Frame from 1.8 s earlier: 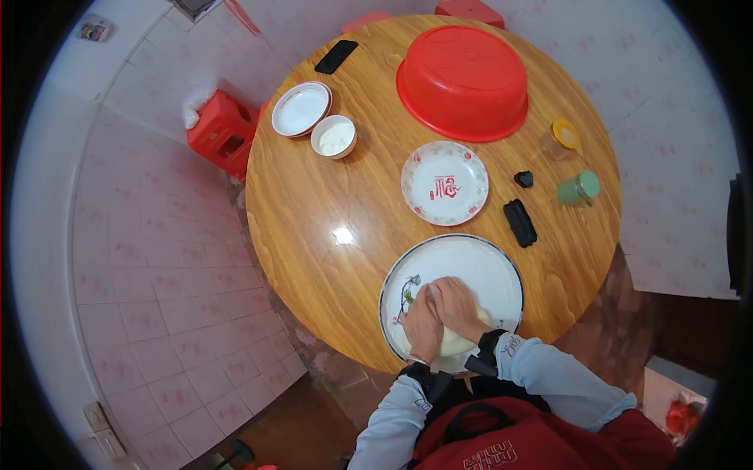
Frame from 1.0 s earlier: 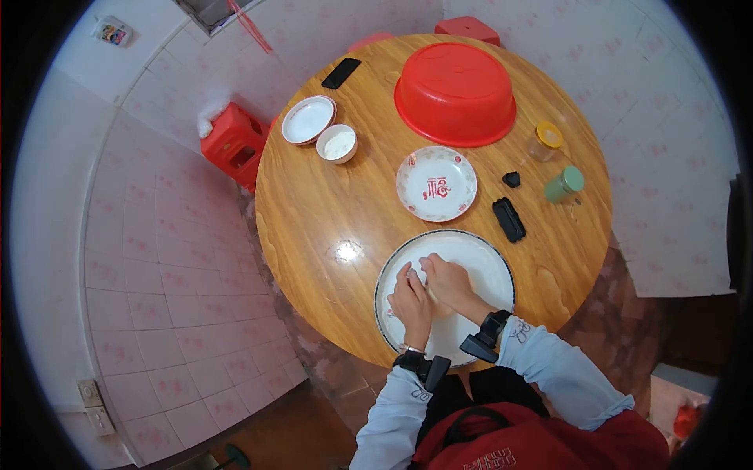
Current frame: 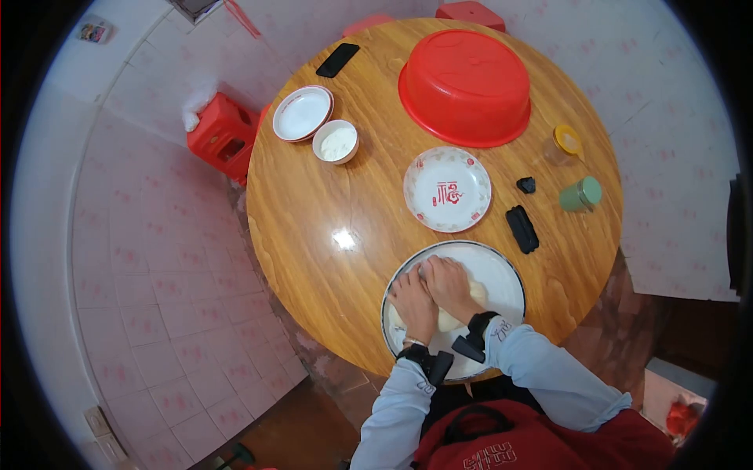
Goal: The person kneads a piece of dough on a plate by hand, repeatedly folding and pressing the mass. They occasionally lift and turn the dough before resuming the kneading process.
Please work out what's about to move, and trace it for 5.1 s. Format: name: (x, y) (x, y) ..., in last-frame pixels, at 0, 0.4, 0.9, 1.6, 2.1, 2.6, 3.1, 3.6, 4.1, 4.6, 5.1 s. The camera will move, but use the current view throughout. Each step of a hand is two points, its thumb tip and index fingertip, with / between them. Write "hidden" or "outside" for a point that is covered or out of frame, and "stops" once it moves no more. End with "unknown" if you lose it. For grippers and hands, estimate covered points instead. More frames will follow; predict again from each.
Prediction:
pale lump of dough: (449, 308) (464, 323) (456, 315) (444, 322) (463, 339) (451, 324) (454, 326) (461, 350) (454, 325) (463, 346) (454, 339)
left hand: (423, 278)/(417, 264) (426, 309)/(425, 299) (432, 320)/(419, 305) (410, 295)/(410, 285) (434, 347)/(428, 331) (421, 315)/(415, 300) (423, 309)/(412, 300) (452, 350)/(440, 349) (422, 314)/(416, 304) (450, 328)/(446, 314) (435, 303)/(431, 287)
right hand: (425, 265)/(430, 268) (432, 305)/(438, 307) (423, 320)/(425, 316) (421, 283)/(427, 288) (436, 348)/(434, 343) (418, 317)/(419, 308) (470, 270)/(461, 273) (474, 295)/(466, 303) (452, 259)/(451, 267) (455, 326)/(454, 323) (434, 299)/(435, 296)

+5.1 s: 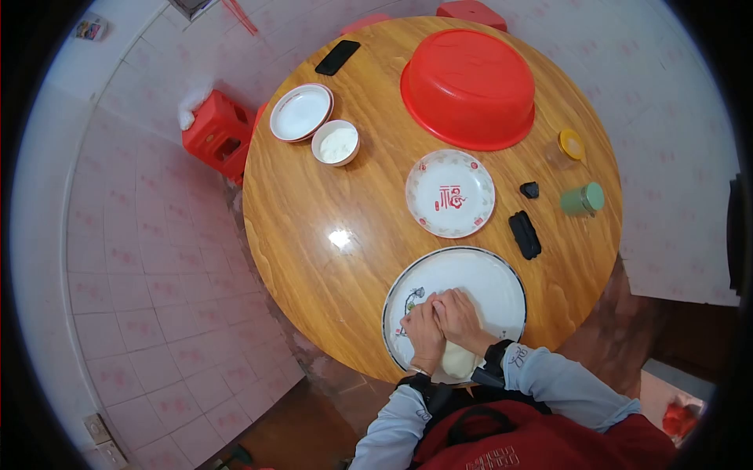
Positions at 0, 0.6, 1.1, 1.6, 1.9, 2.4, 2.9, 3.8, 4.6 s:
pale lump of dough: (456, 347) (457, 343) (469, 363) (457, 346) (452, 338) (470, 352) (462, 349) (460, 330) (457, 329)
left hand: (437, 310)/(433, 294) (424, 301)/(422, 294) (459, 359)/(453, 345) (437, 310)/(433, 293) (430, 293)/(425, 278) (468, 351)/(453, 326) (450, 336)/(434, 318) (433, 297)/(440, 302) (452, 323)/(449, 311)
right hand: (437, 306)/(437, 303) (442, 284)/(440, 292) (457, 361)/(459, 354) (437, 306)/(439, 302) (431, 286)/(433, 288) (486, 279)/(472, 294) (622, 307)/(562, 294) (460, 271)/(454, 286) (452, 322)/(451, 309)

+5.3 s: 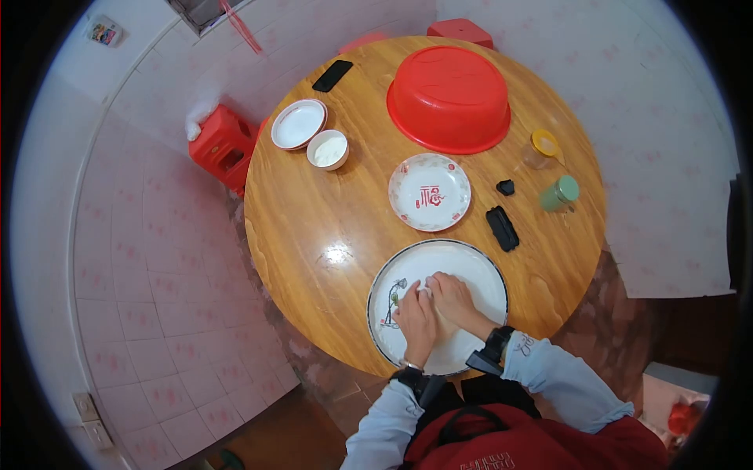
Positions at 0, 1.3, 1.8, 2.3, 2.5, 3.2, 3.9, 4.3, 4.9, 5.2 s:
pale lump of dough: (441, 321) (439, 317) (442, 326) (432, 332) (438, 333) (440, 333) (432, 321) (440, 348) (432, 324) (433, 327)
left hand: (423, 294)/(418, 282) (424, 283)/(417, 272) (412, 315)/(414, 310) (392, 323)/(393, 321) (401, 313)/(413, 313) (436, 341)/(433, 329) (414, 285)/(412, 276) (437, 348)/(428, 333) (414, 306)/(410, 290) (410, 298)/(405, 282)
right hand: (430, 282)/(432, 284) (430, 276)/(432, 278) (454, 297)/(451, 302) (448, 324)/(451, 324) (434, 292)/(434, 296) (433, 339)/(438, 336) (424, 281)/(424, 274) (435, 349)/(434, 337) (414, 301)/(415, 296) (415, 290)/(418, 293)

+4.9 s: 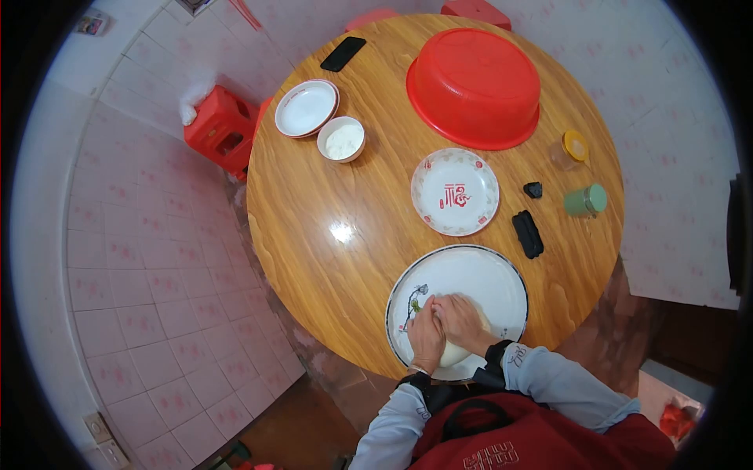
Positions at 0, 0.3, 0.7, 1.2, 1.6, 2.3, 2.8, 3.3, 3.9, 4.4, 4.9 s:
pale lump of dough: (454, 335) (454, 337) (469, 325) (457, 335) (453, 320) (459, 347) (456, 328) (449, 332) (441, 333) (447, 329) (462, 355)
left hand: (435, 315)/(431, 298) (432, 307)/(427, 290) (461, 309)/(461, 292) (444, 332)/(438, 318) (440, 298)/(440, 283) (429, 333)/(423, 322) (427, 326)/(420, 313) (423, 305)/(412, 291) (409, 335)/(413, 328) (409, 315)/(413, 312) (453, 343)/(443, 329)
right hand: (437, 311)/(438, 306) (438, 299)/(439, 300) (456, 272)/(450, 287) (454, 325)/(452, 317) (446, 289)/(446, 288) (441, 333)/(442, 327) (431, 328)/(430, 320) (428, 295)/(428, 295) (466, 317)/(464, 316) (442, 283)/(435, 291) (452, 342)/(455, 334)

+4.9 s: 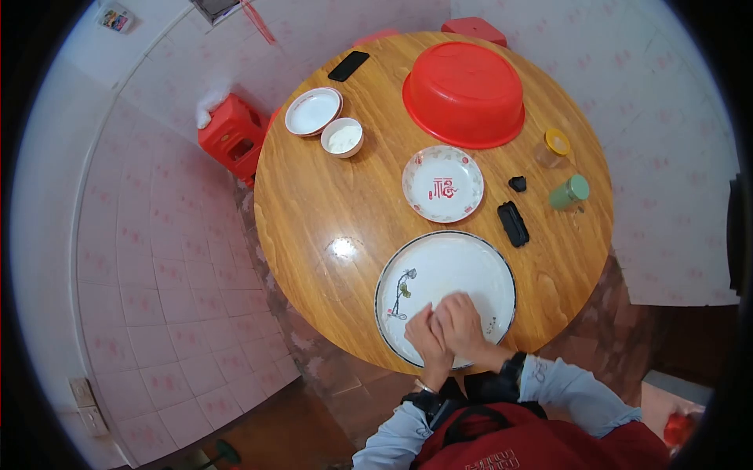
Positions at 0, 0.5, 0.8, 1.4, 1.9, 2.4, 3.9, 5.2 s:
pale lump of dough: (447, 331) (441, 319) (440, 316) (444, 344) (439, 322) (438, 321) (445, 315) (439, 301)
left hand: (438, 319)/(428, 305) (424, 292)/(417, 279) (417, 283)/(411, 271) (426, 329)/(414, 315) (420, 290)/(411, 278) (416, 276)/(413, 267) (425, 277)/(422, 278) (408, 272)/(409, 263)
right hand: (436, 315)/(440, 308) (421, 288)/(423, 283) (421, 271)/(422, 267) (423, 338)/(424, 329) (417, 294)/(417, 285) (417, 273)/(418, 273) (424, 279)/(429, 283) (427, 255)/(426, 257)

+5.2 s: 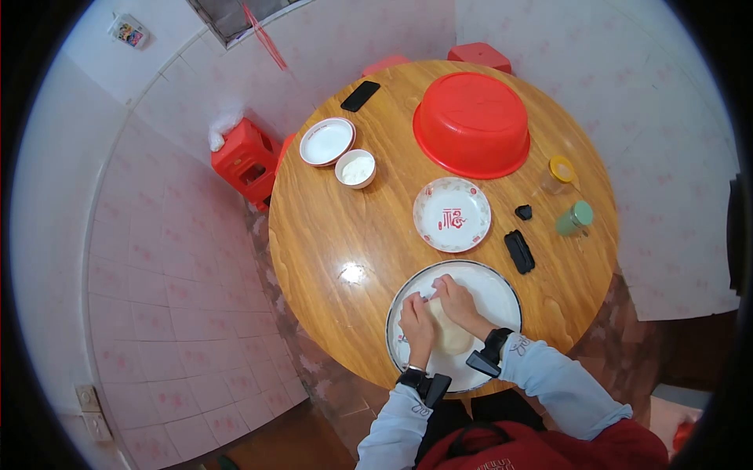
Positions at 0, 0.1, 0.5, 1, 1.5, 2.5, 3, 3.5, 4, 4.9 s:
pale lump of dough: (448, 327) (452, 337) (451, 342) (452, 329) (455, 333) (451, 333) (454, 337) (467, 341) (455, 331) (453, 341)
left hand: (419, 299)/(419, 292) (427, 307)/(426, 299) (443, 342)/(437, 330) (440, 315)/(438, 302) (435, 298)/(434, 295) (436, 313)/(435, 304) (437, 301)/(437, 300) (469, 317)/(464, 303) (442, 340)/(435, 327) (418, 329)/(424, 323)
right hand: (437, 283)/(436, 285) (438, 291)/(440, 295) (445, 340)/(446, 332) (443, 302)/(444, 302) (442, 285)/(444, 294) (441, 307)/(441, 305) (446, 293)/(444, 298) (465, 308)/(463, 310) (442, 336)/(445, 320) (447, 293)/(440, 309)

